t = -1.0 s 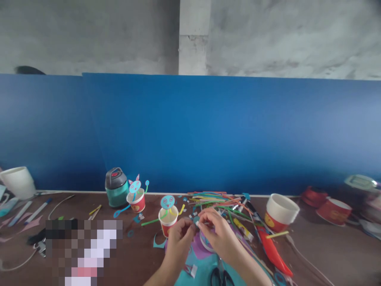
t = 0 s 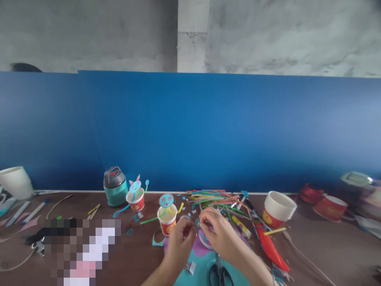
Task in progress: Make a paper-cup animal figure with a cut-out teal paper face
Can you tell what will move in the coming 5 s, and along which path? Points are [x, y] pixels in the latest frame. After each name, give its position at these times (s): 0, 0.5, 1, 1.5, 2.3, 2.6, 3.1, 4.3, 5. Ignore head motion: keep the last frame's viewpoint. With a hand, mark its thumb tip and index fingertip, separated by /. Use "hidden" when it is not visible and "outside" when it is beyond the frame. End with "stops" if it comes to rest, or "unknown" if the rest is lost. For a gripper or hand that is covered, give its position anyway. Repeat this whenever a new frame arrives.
small pink and teal paper ear: hidden hidden hidden [188, 240] [183, 231] [184, 231] [184, 231] [189, 233] [187, 236]
left hand: [197, 227]/[196, 234] [196, 238]/[196, 244] [189, 236]/[188, 237] [191, 242]/[191, 247] [185, 234]/[185, 244] [184, 235]/[186, 245] [184, 235]/[186, 246] [187, 237]/[188, 230] [189, 239]/[185, 250]
right hand: [204, 223]/[203, 228] [206, 222]/[203, 224] [193, 262]/[185, 236] [196, 251]/[187, 241] [188, 233]/[190, 241] [185, 236]/[190, 245] [187, 236]/[190, 245] [190, 229]/[191, 237] [187, 236]/[190, 242]

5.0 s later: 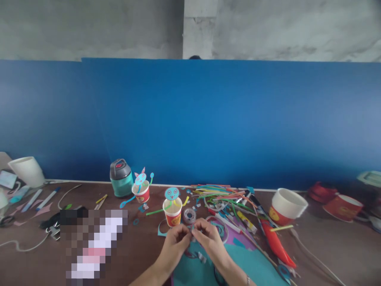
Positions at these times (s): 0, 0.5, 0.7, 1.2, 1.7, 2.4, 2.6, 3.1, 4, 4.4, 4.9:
small pink and teal paper ear: [192, 229] [190, 225] [191, 225] [190, 225] [190, 225] [192, 223] [190, 224] [175, 180] [169, 184] [169, 186] [172, 187]
left hand: [194, 232]/[190, 242] [188, 230]/[190, 236] [188, 230]/[190, 237] [188, 230]/[190, 237] [188, 230]/[190, 236] [185, 225]/[185, 232] [191, 228]/[189, 235] [171, 194]/[168, 186] [171, 192]/[173, 192] [172, 193]/[174, 194] [174, 196]/[175, 196]
right hand: [192, 229]/[195, 235] [191, 232]/[192, 242] [191, 231]/[191, 242] [190, 230]/[191, 241] [191, 231]/[191, 240] [198, 228]/[197, 229] [193, 224]/[194, 230] [176, 178]/[175, 182] [171, 185]/[169, 188] [185, 187]/[181, 187] [195, 255]/[188, 254]

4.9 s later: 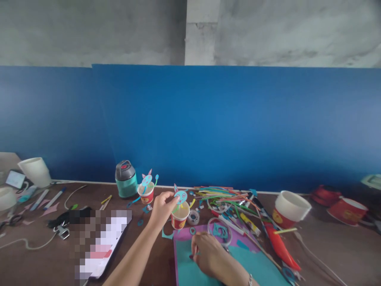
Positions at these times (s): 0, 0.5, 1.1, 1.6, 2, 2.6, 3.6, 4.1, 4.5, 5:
red paper cup figure with teal face and yellow and green straw arms: [180, 212] [177, 216] [178, 206] stops
thin white roll of double-sided tape: [220, 231] [220, 231] [220, 231] [220, 231] [215, 234] [209, 221] [209, 223] [209, 221] [217, 219] [220, 224]
small pink and teal paper ear: [176, 188] [175, 186] [171, 185] [173, 180] stops
small pink and teal paper ear: [193, 257] [190, 236] [190, 233] [200, 217] [204, 217] hidden hidden hidden hidden hidden
left hand: [178, 197]/[179, 197] [179, 199]/[176, 185] [177, 197]/[173, 185] [174, 196]/[166, 183] [200, 226]/[206, 218] [200, 229]/[205, 212] [202, 226]/[203, 230] [204, 222]/[201, 229] [195, 215]/[196, 223] [198, 218]/[202, 221]
right hand: [199, 256]/[192, 256] [196, 235]/[189, 236] [195, 233]/[187, 235] [204, 219]/[199, 211] [211, 223]/[206, 221] [207, 226]/[204, 223] [206, 229]/[205, 237] [205, 227]/[206, 237] [212, 227]/[208, 229] [207, 220]/[208, 228]

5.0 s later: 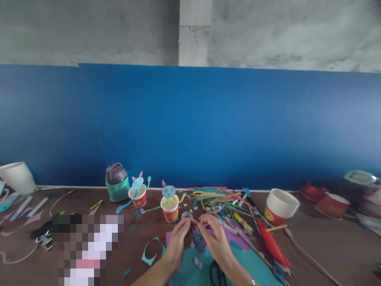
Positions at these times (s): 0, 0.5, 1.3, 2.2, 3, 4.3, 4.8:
left hand: [191, 220]/[195, 223] [187, 219]/[187, 208] [192, 222]/[191, 228] [194, 225]/[195, 229] [194, 227]/[195, 231] [194, 223]/[195, 232] [194, 224]/[194, 233]
right hand: [201, 221]/[201, 229] [196, 237]/[194, 231] [198, 225]/[199, 232] [198, 228]/[198, 236] [198, 230]/[198, 237] [197, 227]/[196, 235] [197, 226]/[195, 234]

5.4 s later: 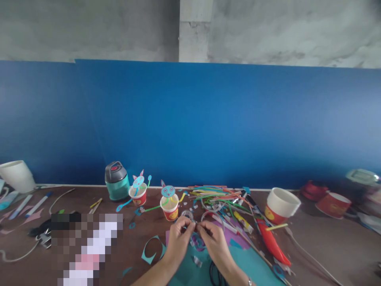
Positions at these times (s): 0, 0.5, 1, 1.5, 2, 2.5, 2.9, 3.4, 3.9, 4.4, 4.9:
small pink and teal paper ear: [163, 184] [163, 184] [163, 184] [163, 184] [166, 182] [165, 181] [165, 180] [166, 180] [167, 180] [168, 177] [166, 177]
small pink and teal paper ear: [196, 224] [197, 225] [193, 230] [192, 209] [175, 180] [174, 180] [174, 180] [174, 180] [175, 180] [176, 177] [173, 177]
left hand: [194, 222]/[194, 232] [196, 223]/[195, 233] [191, 217]/[192, 222] [187, 212]/[189, 201] [171, 187]/[170, 188] [170, 186]/[169, 190] [171, 186]/[170, 190] [171, 186]/[170, 190] [171, 185]/[172, 185] [172, 191]/[170, 183] [169, 190]/[168, 184]
right hand: [197, 225]/[196, 235] [198, 227]/[198, 234] [197, 236]/[195, 238] [193, 215]/[193, 218] [176, 180]/[176, 182] [174, 182]/[175, 183] [174, 183]/[175, 184] [174, 185]/[173, 176] [174, 183]/[174, 187] [184, 182]/[183, 173] [204, 217]/[201, 219]

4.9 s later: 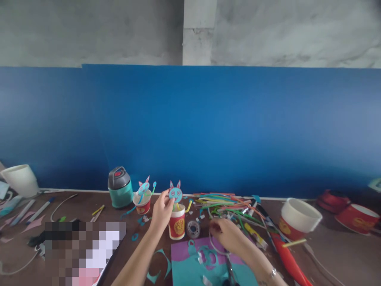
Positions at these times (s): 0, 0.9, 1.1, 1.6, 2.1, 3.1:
red paper cup figure with teal face and yellow and green straw arms: [177, 218] [179, 203] [178, 196] [179, 197] [180, 200] [197, 213]
small pink and teal paper ear: [171, 184] [173, 176] [173, 173] [174, 172] [177, 176] [188, 180]
small pink and teal paper ear: [179, 184] [180, 175] [180, 172] [181, 172] [184, 177] [196, 179]
left hand: [175, 198]/[173, 191] [184, 202]/[170, 179] [184, 194]/[170, 174] [184, 190]/[169, 175] [187, 193]/[173, 176] [203, 194]/[200, 200]
right hand: [213, 229]/[209, 231] [224, 247]/[216, 245] [224, 247]/[216, 243] [224, 248]/[216, 245] [224, 249]/[216, 245] [194, 228]/[196, 214]

